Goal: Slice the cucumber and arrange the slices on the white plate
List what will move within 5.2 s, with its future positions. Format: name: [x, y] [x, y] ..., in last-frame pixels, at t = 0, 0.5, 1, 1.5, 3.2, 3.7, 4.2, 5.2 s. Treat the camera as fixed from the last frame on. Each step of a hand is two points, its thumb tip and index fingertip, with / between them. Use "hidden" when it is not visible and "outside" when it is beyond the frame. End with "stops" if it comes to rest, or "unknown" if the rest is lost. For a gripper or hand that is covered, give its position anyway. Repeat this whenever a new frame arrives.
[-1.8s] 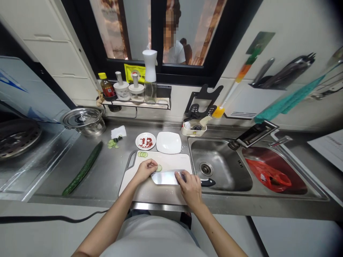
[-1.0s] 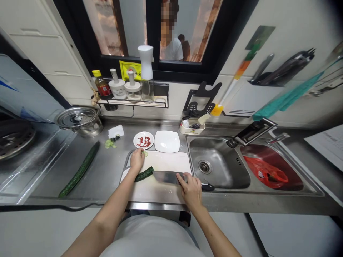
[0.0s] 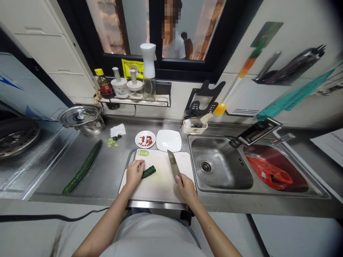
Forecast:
kitchen knife with black handle: [176, 170] [165, 170] [159, 171] stops
left hand: [143, 163]/[145, 162] [152, 169]/[154, 168] stops
right hand: [178, 175]/[175, 179] [169, 177]/[167, 177] [166, 179]/[163, 179] [167, 182]/[163, 180] [165, 183]/[161, 181] unknown

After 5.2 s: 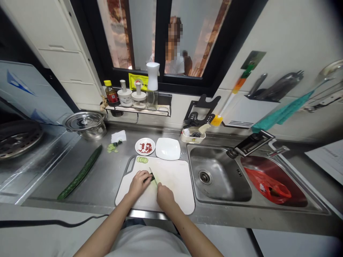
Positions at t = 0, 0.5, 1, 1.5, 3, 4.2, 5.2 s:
kitchen knife with black handle: [156, 181] [156, 181] [154, 178] [158, 185] [164, 186] [174, 186] [172, 183]
thin cucumber slice: hidden hidden hidden hidden hidden [159, 178] [148, 161]
left hand: [150, 177]/[153, 177] [150, 177]/[153, 177] [150, 177]/[153, 177] [150, 177]/[152, 176] [150, 178]/[152, 174] [158, 177]/[157, 177] [147, 161]/[146, 159]
right hand: [162, 192]/[158, 189] [161, 192]/[158, 188] [160, 187]/[156, 185] [165, 197]/[161, 193] [172, 196]/[169, 195] [178, 188]/[173, 180] [180, 188]/[174, 181]

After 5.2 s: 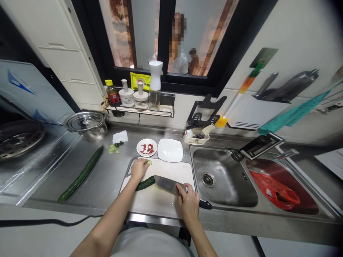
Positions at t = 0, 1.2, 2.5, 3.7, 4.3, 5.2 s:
kitchen knife with black handle: [174, 187] [175, 174] [159, 182] [159, 186] stops
left hand: [148, 163]/[148, 161] [142, 172]/[143, 171] [151, 179]/[153, 178] stops
right hand: [182, 193]/[176, 185] [178, 182]/[175, 186] [165, 190]/[163, 188] [166, 195]/[162, 192] [166, 196]/[162, 193] [163, 193]/[160, 190]

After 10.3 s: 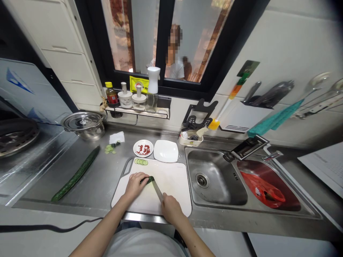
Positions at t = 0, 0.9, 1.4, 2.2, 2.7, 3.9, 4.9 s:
kitchen knife with black handle: [159, 192] [165, 185] [167, 186] [168, 188] [168, 187] [154, 179] [155, 184]
thin cucumber slice: [152, 178] [155, 179] [155, 179] [148, 163] stops
left hand: [148, 178]/[149, 178] [147, 169]/[148, 168] [154, 177]/[154, 176] [144, 162]/[146, 161] [145, 163]/[146, 163] [148, 180]/[150, 178] [148, 179]/[150, 179]
right hand: [166, 201]/[163, 199] [172, 188]/[167, 181] [173, 189]/[168, 181] [175, 192]/[169, 184] [175, 192]/[169, 183] [159, 187]/[158, 188] [162, 194]/[158, 192]

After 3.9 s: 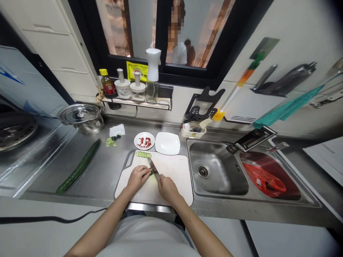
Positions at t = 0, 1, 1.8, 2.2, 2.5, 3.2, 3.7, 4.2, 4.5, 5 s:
kitchen knife with black handle: [155, 171] [157, 176] [155, 174] [154, 173] [155, 175] [155, 175] [153, 172] [153, 172] [157, 179] [154, 175]
right hand: [161, 180]/[160, 180] [164, 186]/[160, 184] [161, 183]/[158, 181] [160, 183]/[157, 181] [161, 185]/[157, 183] [160, 185]/[157, 182] [159, 181]/[155, 179] [159, 182]/[156, 179] [164, 190]/[160, 186] [160, 184]/[157, 181]

